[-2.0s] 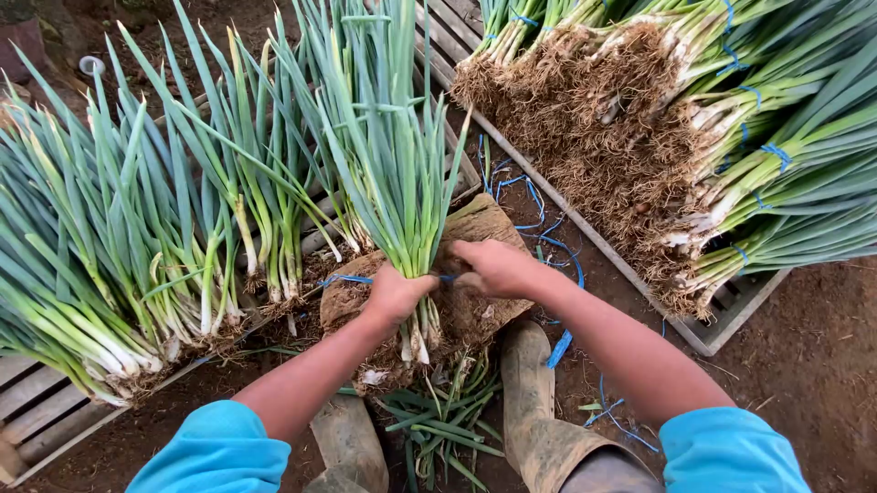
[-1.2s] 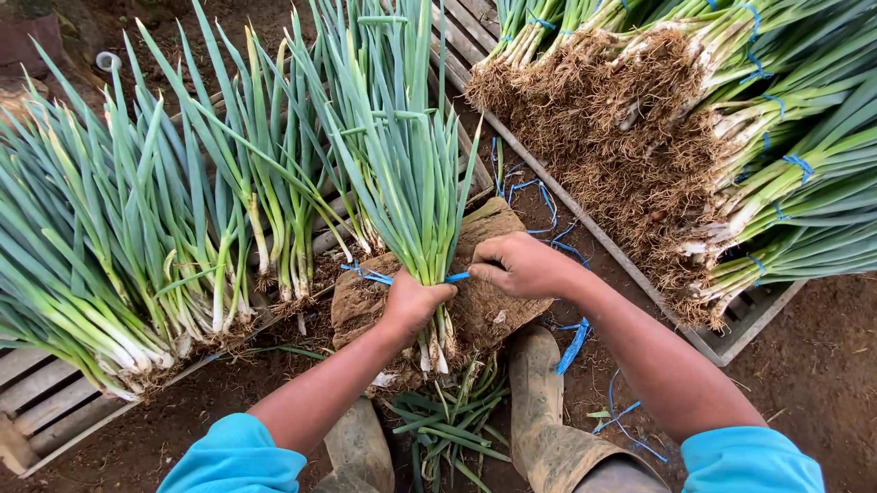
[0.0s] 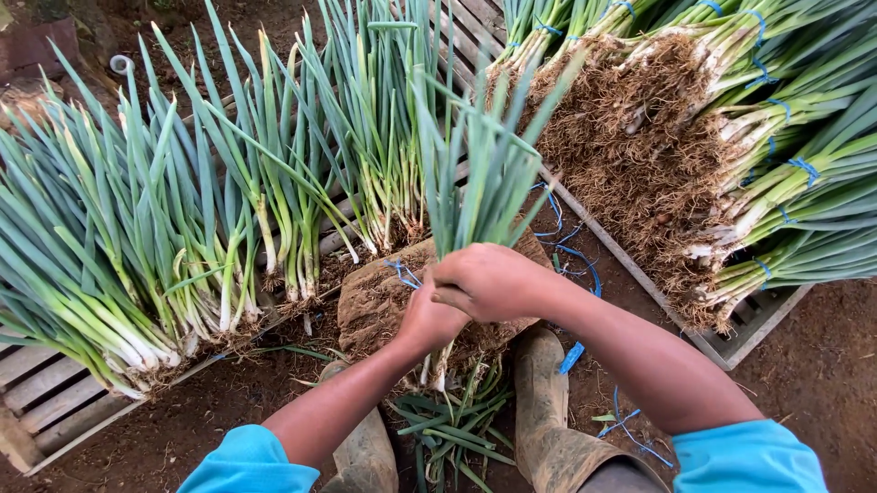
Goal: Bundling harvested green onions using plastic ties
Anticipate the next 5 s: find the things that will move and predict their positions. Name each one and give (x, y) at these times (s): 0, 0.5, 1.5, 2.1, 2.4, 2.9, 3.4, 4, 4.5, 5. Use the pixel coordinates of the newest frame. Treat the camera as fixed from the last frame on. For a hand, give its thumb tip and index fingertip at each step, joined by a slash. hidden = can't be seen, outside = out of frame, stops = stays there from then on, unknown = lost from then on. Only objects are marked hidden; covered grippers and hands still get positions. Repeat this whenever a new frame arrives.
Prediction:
bunch of green onions: (469, 219) (531, 264) (412, 201) (395, 226) (391, 227) (403, 221) (404, 219) (408, 213) (412, 215) (421, 221)
blue plastic tie: (407, 278) (443, 292) (398, 277) (421, 287) (424, 287) (426, 281) (421, 281) (420, 283) (420, 282) (428, 286)
left hand: (471, 309)/(459, 286) (475, 322)/(444, 291) (450, 272)/(437, 273) (418, 273)/(432, 275) (420, 275)/(429, 277) (416, 284)/(430, 267) (413, 287)/(425, 266) (409, 283)/(424, 266) (415, 291)/(429, 263) (415, 297)/(423, 285)
right hand: (435, 293)/(440, 294) (418, 272)/(423, 263) (430, 292)/(418, 294) (433, 275)/(420, 269) (436, 286)/(428, 282) (442, 277)/(437, 271) (433, 267)/(435, 274) (422, 275)/(430, 258) (426, 271)/(426, 259) (438, 277)/(433, 267)

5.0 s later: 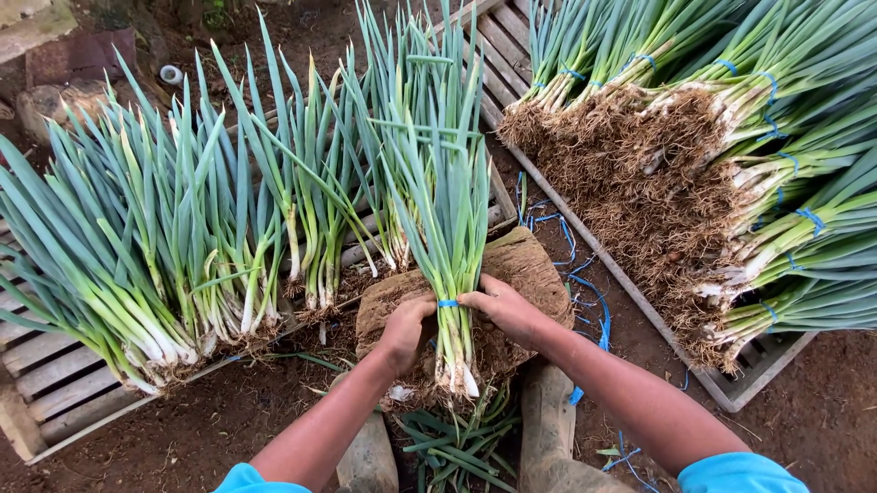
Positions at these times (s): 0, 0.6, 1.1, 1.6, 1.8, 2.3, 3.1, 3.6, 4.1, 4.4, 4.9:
left hand: (432, 313)/(440, 302) (442, 318)/(451, 311) (436, 315)/(441, 312) (426, 313)/(428, 311) (426, 313)/(427, 311) (429, 312)/(428, 309) (433, 286)/(427, 301) (442, 305)/(446, 299) (446, 307)/(456, 299) (448, 308)/(453, 304) (441, 307)/(444, 306)
right hand: (460, 294)/(454, 284) (463, 299)/(455, 287) (467, 318)/(470, 321) (477, 314)/(473, 315) (477, 316)/(474, 313) (453, 308)/(469, 317) (451, 314)/(459, 312) (460, 305)/(457, 310) (463, 312)/(466, 311) (451, 307)/(458, 304) (452, 304)/(448, 293)

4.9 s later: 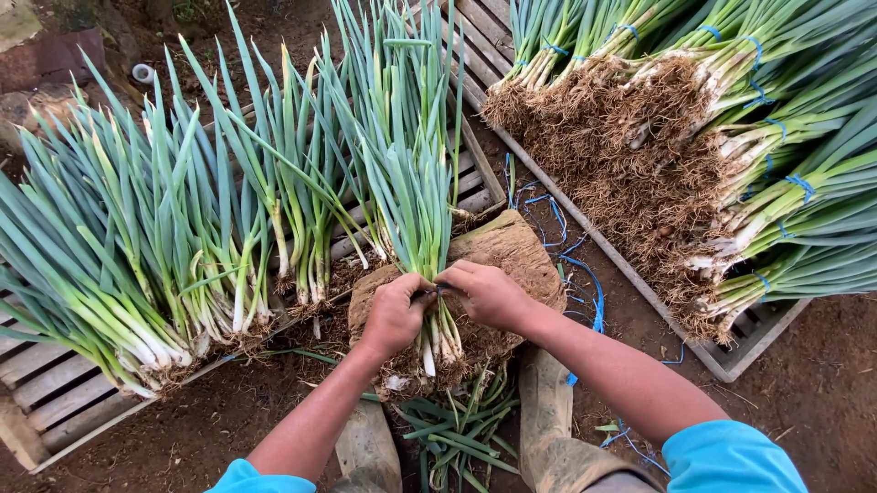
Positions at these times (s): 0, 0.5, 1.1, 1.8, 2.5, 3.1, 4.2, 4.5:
left hand: (433, 296)/(437, 295) (432, 294)/(434, 296) (431, 297)/(425, 295) (447, 304)/(437, 310) (441, 296)/(436, 297) (440, 293)/(433, 296) (424, 293)/(419, 299) (430, 295)/(430, 296)
right hand: (444, 293)/(439, 281) (439, 281)/(443, 281) (437, 308)/(439, 306) (447, 285)/(433, 288) (450, 294)/(450, 285) (439, 289)/(440, 288) (450, 301)/(450, 304) (452, 307)/(455, 309)

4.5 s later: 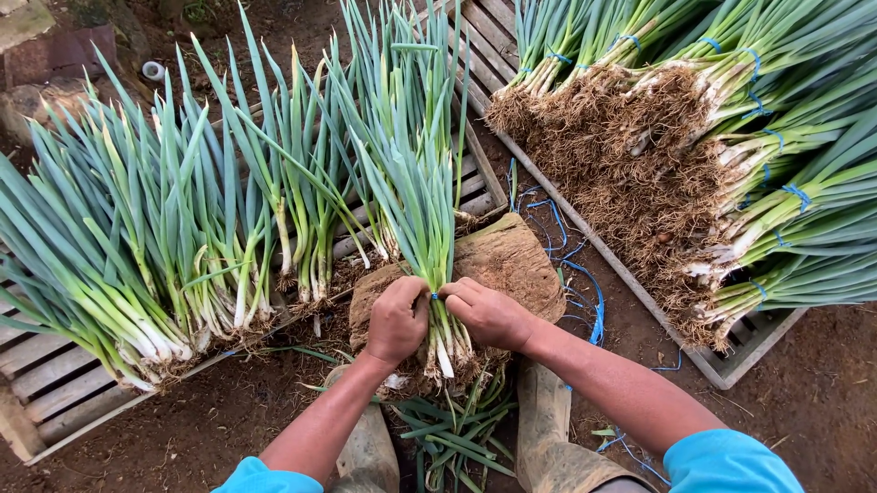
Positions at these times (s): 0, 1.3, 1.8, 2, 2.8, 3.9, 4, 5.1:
blue plastic tie: (433, 296) (425, 291) (416, 286) (418, 283) hidden hidden hidden (418, 298)
left hand: (429, 295)/(430, 296) (424, 302)/(428, 298) (420, 298)/(415, 300) (422, 301)/(417, 301) (422, 296)/(420, 305) (422, 304)/(420, 301) (423, 304)/(421, 301) (403, 282)/(393, 283)
right hand: (452, 307)/(455, 309) (436, 292)/(433, 293) (426, 299)/(428, 296) (426, 301)/(429, 300) (432, 299)/(430, 296) (431, 299)/(428, 297) (431, 300)/(429, 298) (434, 292)/(440, 275)

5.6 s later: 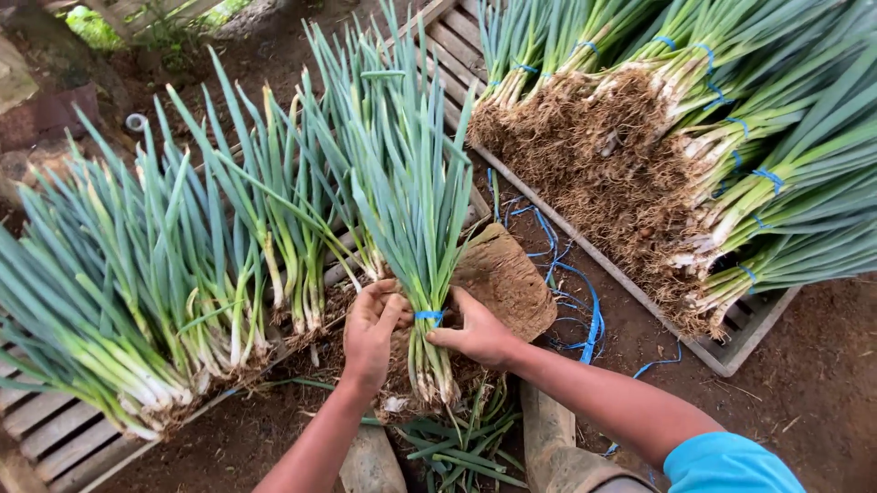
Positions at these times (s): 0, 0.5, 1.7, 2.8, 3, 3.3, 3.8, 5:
bunch of green onions: (422, 246) (401, 234) outside (618, 44) stops
blue plastic tie: (429, 316) (436, 340) (639, 15) hidden hidden (645, 20) stops
blue plastic tie: hidden hidden hidden hidden (543, 227) (544, 227) (480, 192) (437, 302)
left hand: (394, 295)/(395, 285) (428, 319)/(430, 291) (544, 116)/(523, 91) (353, 312)/(347, 300) (346, 306)/(352, 297) (362, 305)/(369, 295) (396, 281)/(393, 248) (375, 326)/(372, 335)
right hand: (431, 332)/(438, 291) (458, 346)/(425, 296) (626, 40)/outside (542, 234)/(543, 232) (554, 262)/(549, 250) (549, 259)/(538, 247) (508, 224)/(507, 219) (496, 281)/(499, 278)

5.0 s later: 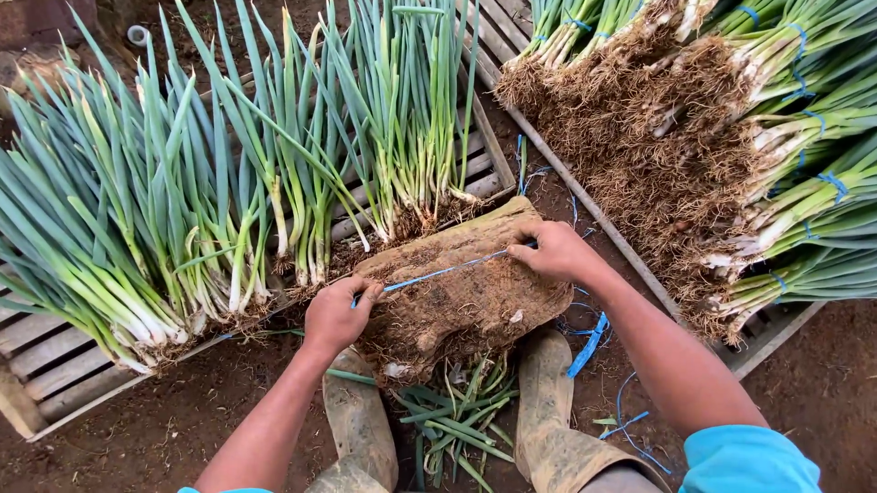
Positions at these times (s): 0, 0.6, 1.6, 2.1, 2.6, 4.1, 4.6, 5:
blue plastic tie: (445, 270) (443, 271) (426, 280) (429, 278) (413, 285) (394, 284) stops
handful of thick green onions: (82, 267) (82, 267) (82, 267) (82, 267) (86, 265) (199, 238) (249, 204) (181, 218)
left hand: (378, 287)/(373, 295) (372, 294)/(363, 300) (371, 299)/(357, 302) (276, 278)/(278, 293) (176, 304)/(117, 318) (329, 295)/(312, 264) (357, 299)/(330, 261) (317, 285)/(303, 263)
right hand: (511, 256)/(513, 253) (521, 248)/(524, 243) (475, 264)/(476, 245) (474, 269)/(466, 246) (438, 261)/(425, 240) (344, 282)/(335, 261) (363, 275)/(344, 248) (418, 209)/(406, 184)

